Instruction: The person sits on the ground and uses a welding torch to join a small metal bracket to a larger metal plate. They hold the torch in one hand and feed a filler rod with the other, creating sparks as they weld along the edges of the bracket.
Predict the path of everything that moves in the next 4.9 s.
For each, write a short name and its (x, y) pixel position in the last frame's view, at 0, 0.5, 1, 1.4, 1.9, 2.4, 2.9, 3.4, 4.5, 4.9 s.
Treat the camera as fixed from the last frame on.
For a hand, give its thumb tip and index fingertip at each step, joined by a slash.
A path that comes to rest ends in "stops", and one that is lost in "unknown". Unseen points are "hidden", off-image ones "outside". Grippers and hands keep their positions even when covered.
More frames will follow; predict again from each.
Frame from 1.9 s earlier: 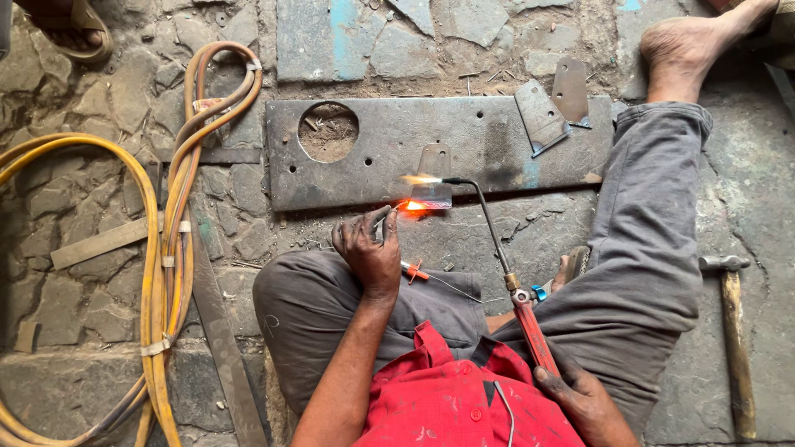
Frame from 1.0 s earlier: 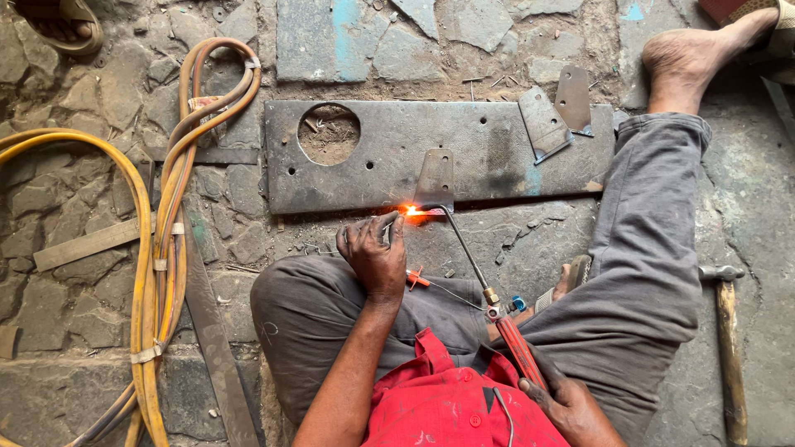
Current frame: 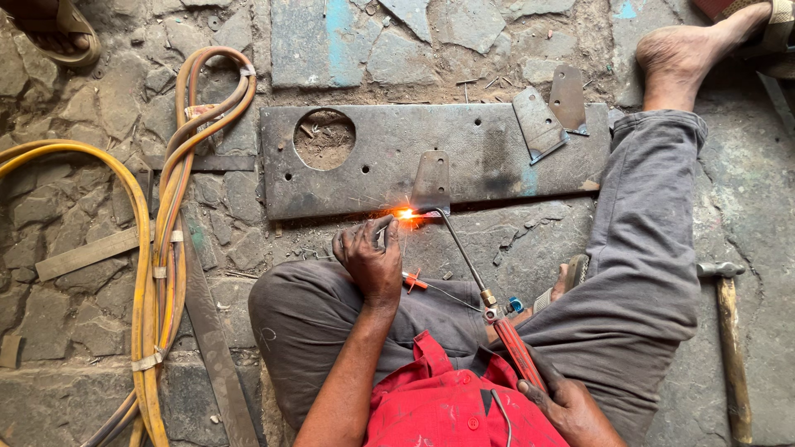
gas welding torch with red handle: (493, 314) (532, 299) (557, 288) (567, 291) (569, 289) (569, 297) (604, 302) (648, 302) (647, 284) (600, 307)
thin filler rod: (390, 222) (398, 226) (395, 223) (403, 153) (379, 145) (418, 156) (460, 168) hidden hidden (414, 226)
small tapered metal bracket: (431, 183) (431, 183) (431, 183) (432, 133) (417, 112) (401, 54) stops
small tapered metal bracket: (538, 124) (538, 124) (538, 124) (538, 124) (538, 124) (538, 124) (538, 124) (520, 140) (463, 185) (459, 187)
left hand: (395, 223)/(389, 221) (408, 227)/(402, 221) (409, 224)/(399, 225) (410, 160)/(404, 154) (391, 149)/(382, 149) (388, 81)/(378, 77) (474, 199)/(487, 192) (510, 107)/(494, 100) (466, 177)/(456, 170) (417, 223)/(419, 215)
right hand: (524, 386)/(526, 352) (553, 379)/(546, 347) (576, 374)/(553, 352) (588, 379)/(560, 340) (594, 375)/(561, 335) (590, 385)/(562, 339) (625, 387)/(592, 349) (673, 381)/(627, 332) (665, 366)/(635, 329) (611, 392)/(605, 362)

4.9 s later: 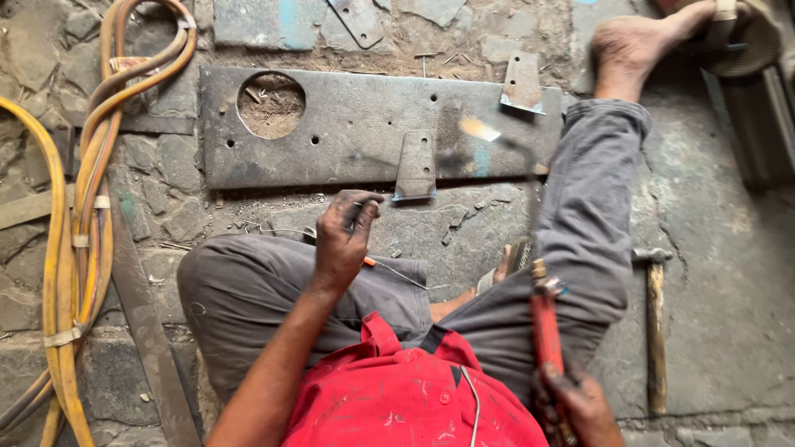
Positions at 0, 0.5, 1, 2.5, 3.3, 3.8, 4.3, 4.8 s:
gas welding torch with red handle: (542, 287) (502, 310) stops
thin filler rod: (370, 204) (388, 208) (390, 204) (420, 205) (422, 203) stops
left hand: (373, 201)/(375, 193) (371, 211)/(378, 205) (393, 214)/(396, 208) (412, 216)/(409, 210) stops
right hand: (547, 365)/(543, 338) (507, 389)/(527, 347) (509, 395)/(525, 354) (508, 394)/(532, 351) stops

